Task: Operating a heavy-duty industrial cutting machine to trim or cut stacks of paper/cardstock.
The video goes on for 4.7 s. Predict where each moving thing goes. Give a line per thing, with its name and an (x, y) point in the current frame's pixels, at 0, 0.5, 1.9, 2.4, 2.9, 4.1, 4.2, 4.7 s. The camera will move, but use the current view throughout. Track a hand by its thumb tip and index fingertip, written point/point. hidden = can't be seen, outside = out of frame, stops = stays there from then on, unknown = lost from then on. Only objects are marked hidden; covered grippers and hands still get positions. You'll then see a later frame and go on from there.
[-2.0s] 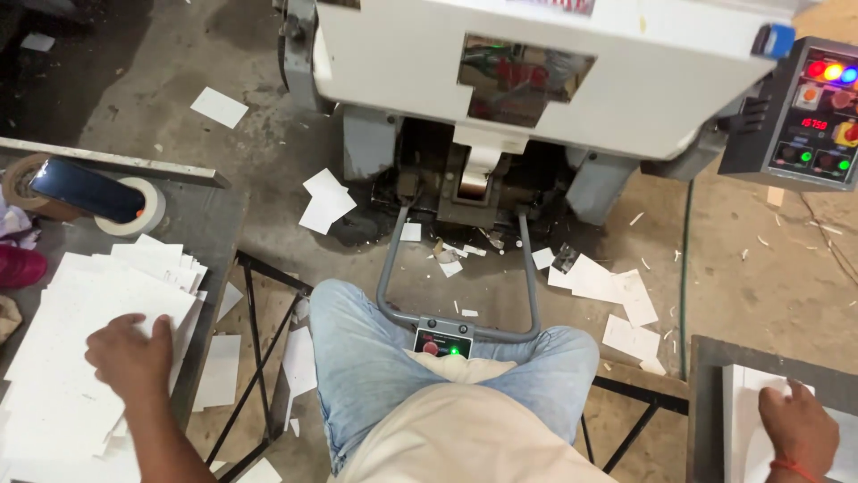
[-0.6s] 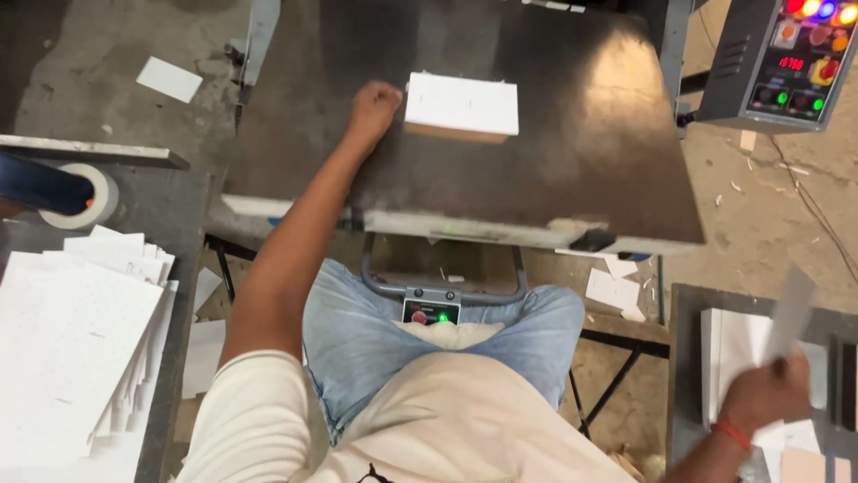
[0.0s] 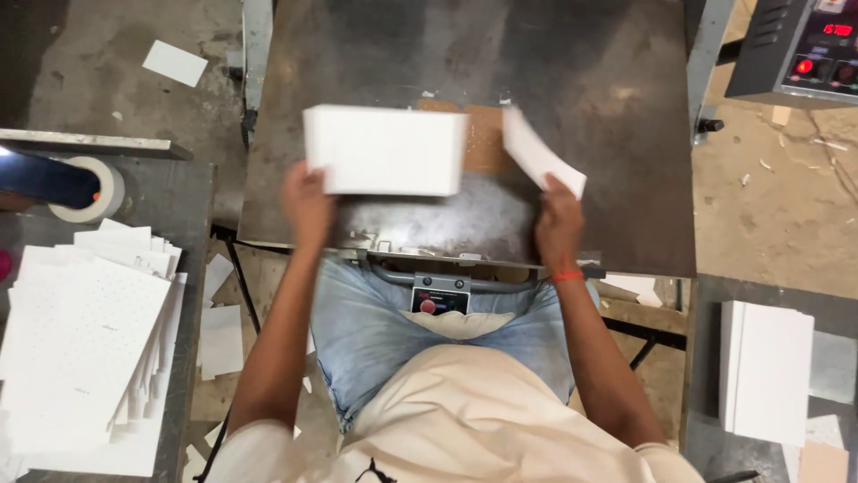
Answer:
white card sheet: (385, 152) (75, 339) stops
white card sheet: (542, 154) (467, 122) (477, 104) hidden hidden (477, 111) (477, 119) (196, 198)
white card sheet: hidden hidden hidden (769, 384) (777, 383) (782, 370) (802, 361) (516, 161)
left hand: (322, 170)/(319, 164) (93, 387)/(67, 388) (170, 276)/(92, 268) (335, 243)/(337, 235) (397, 258)/(399, 257) (423, 87)/(422, 98) (430, 101)/(430, 109) (167, 252)/(114, 245)
right hand: (550, 197)/(545, 184) (473, 153)/(464, 144) (494, 156)/(498, 145) (737, 347)/(773, 350) (777, 352)/(792, 355) (759, 412)/(769, 411) (777, 403)/(782, 387) (534, 203)/(518, 185)

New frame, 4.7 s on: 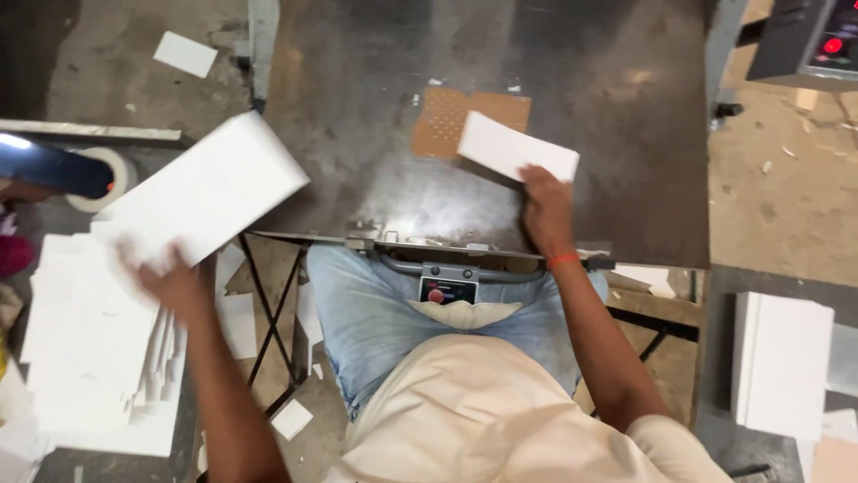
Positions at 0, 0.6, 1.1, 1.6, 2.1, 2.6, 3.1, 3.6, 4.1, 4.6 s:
white card sheet: (201, 195) (90, 337) stops
white card sheet: (517, 150) (466, 120) (466, 118) (462, 119) (462, 119) hidden hidden hidden (476, 120) (385, 92)
white card sheet: hidden hidden hidden hidden (777, 369) (784, 373) (795, 375) (792, 374) (811, 358) (590, 166)
left hand: (175, 249)/(123, 243) (115, 352)/(91, 355) (142, 330)/(126, 323) (161, 324)/(128, 331) (278, 247)/(275, 239) (410, 257)/(412, 255) (404, 259)/(408, 259) (456, 112)/(461, 111) (428, 97)/(409, 97) (330, 96)/(306, 78)
right hand: (537, 193)/(521, 175) (489, 155)/(470, 142) (456, 142)/(468, 134) (486, 164)/(497, 158) (738, 330)/(775, 329) (765, 343)/(778, 353) (760, 399)/(779, 411) (755, 400)/(770, 401) (779, 393)/(786, 381) (595, 201)/(588, 182)

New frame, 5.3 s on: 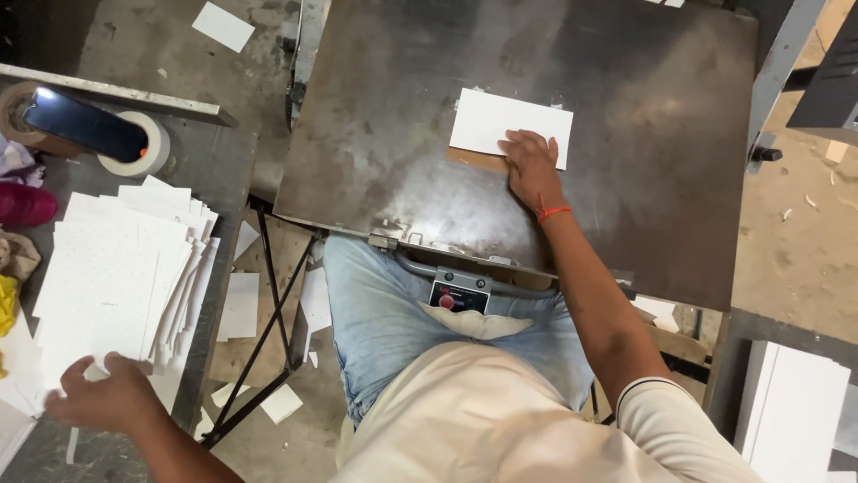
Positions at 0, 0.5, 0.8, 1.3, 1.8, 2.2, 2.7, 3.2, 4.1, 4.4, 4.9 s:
white card sheet: (511, 129) (510, 126) (520, 132) (578, 92) (578, 92) (578, 92) (578, 92) (578, 92) (133, 255) (121, 295) (121, 295)
white card sheet: hidden hidden hidden (813, 410) (795, 400) (809, 431) (811, 435) (811, 421) (527, 142) (516, 134) (518, 126)
left hand: (114, 364)/(94, 368) (155, 298)/(133, 289) (160, 283)/(134, 287) (162, 288)/(135, 298) (224, 252)/(194, 253) (472, 290)/(471, 281) (454, 272)/(451, 270) (460, 77)/(463, 82) (127, 301)/(51, 308) (140, 335)/(83, 334) (163, 317)/(155, 313)
right hand: (511, 161)/(500, 147) (494, 152)/(502, 146) (499, 154)/(514, 135) (814, 311)/outside (769, 363)/(783, 375) (794, 393)/(800, 401) (780, 410)/(813, 423) (783, 456)/(793, 451) (533, 175)/(521, 161) (521, 166)/(513, 155) (500, 150)/(513, 141)

